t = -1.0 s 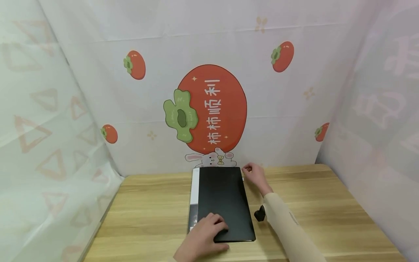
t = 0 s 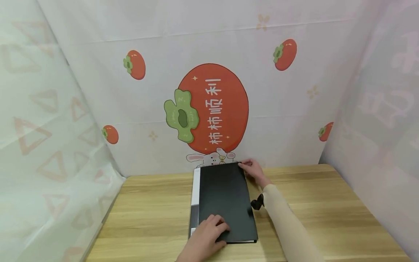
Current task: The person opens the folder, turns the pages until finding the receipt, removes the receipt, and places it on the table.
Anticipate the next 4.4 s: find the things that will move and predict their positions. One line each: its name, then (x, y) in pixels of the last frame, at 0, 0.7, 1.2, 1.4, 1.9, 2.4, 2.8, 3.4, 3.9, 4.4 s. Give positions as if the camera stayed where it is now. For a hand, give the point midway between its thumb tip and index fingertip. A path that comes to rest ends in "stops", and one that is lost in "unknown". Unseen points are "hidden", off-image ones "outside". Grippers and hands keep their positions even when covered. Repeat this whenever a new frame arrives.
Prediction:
black document folder: (223, 202) (212, 199) (199, 200) (196, 200) (188, 204) (186, 205) stops
left hand: (230, 241) (233, 215) (208, 212) (203, 212) (158, 211) (126, 220) (119, 235) (140, 234) (187, 219) (225, 213)
right hand: (241, 165) (214, 142) (231, 154) (234, 165) (240, 170) (239, 168) (238, 169) stops

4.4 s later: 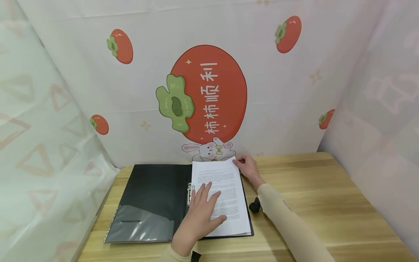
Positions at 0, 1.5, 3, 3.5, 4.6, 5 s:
printed white sheet: (218, 195) (208, 185) (178, 193) (174, 198) stops
left hand: (223, 206) (229, 220) (164, 216) (154, 222) (155, 229) (156, 229)
right hand: (235, 162) (215, 145) (236, 162) stops

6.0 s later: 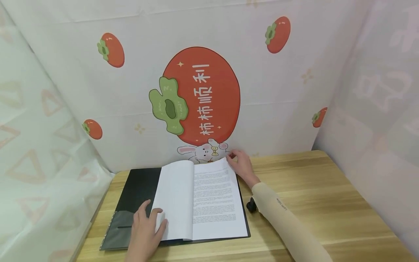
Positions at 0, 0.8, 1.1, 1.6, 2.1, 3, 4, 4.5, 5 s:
printed white sheet: (217, 199) (210, 193) (205, 187) (201, 188) (202, 188) (202, 191) (169, 202) stops
left hand: (162, 219) (204, 204) (221, 206) (222, 215) (222, 215) (208, 210) (154, 216) (152, 222) (152, 222)
right hand: (227, 157) (212, 151) (203, 149) (195, 150) (196, 151) (219, 156) (228, 162) stops

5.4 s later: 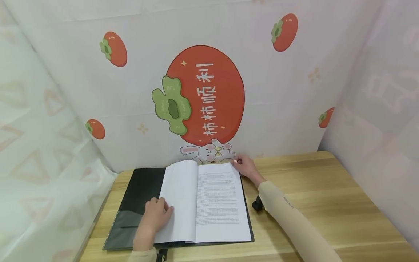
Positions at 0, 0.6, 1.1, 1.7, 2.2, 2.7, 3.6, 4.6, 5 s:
printed white sheet: (220, 202) (222, 199) (219, 194) (216, 188) (212, 187) (209, 187) (175, 202) (173, 205) (173, 205)
left hand: (169, 211) (217, 202) (238, 204) (240, 211) (234, 215) (221, 211) (163, 216) (157, 222) (158, 222)
right hand: (234, 165) (232, 163) (229, 162) (219, 156) (212, 152) (222, 149) (233, 164) stops

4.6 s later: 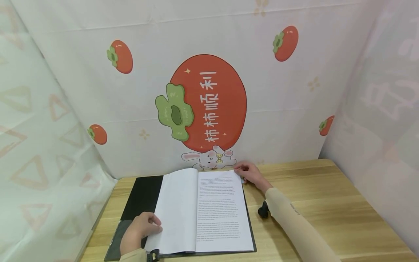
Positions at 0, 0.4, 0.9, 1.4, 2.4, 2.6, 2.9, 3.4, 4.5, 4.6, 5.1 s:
printed white sheet: (221, 210) (221, 210) (221, 210) (221, 210) (219, 202) (218, 199) (214, 195) (212, 195) (190, 201) (189, 202) (181, 205)
left hand: (158, 229) (159, 229) (160, 227) (165, 219) (225, 212) (233, 215) (243, 219) (236, 223) (185, 216) (184, 216) (168, 221)
right hand: (235, 171) (235, 171) (235, 171) (236, 171) (219, 158) (216, 154) (212, 151) (212, 151) (237, 168) stops

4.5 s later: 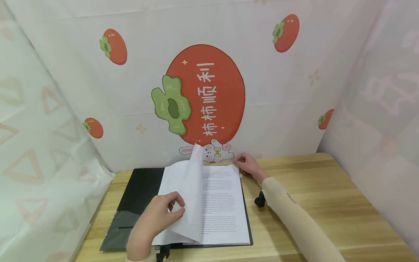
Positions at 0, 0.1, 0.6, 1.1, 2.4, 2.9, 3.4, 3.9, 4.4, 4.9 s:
printed white sheet: (187, 196) (186, 197) (179, 200) (175, 203) (171, 201) stops
printed white sheet: (222, 205) (222, 205) (222, 205) (222, 205) (222, 205) (201, 211) (183, 217) (175, 210) (178, 206) (188, 206)
left hand: (182, 211) (181, 211) (165, 216) (162, 220) unknown
right hand: (235, 163) (235, 163) (237, 163) (236, 164) (236, 167) (234, 164) (222, 154) (206, 151) (204, 150) (230, 153)

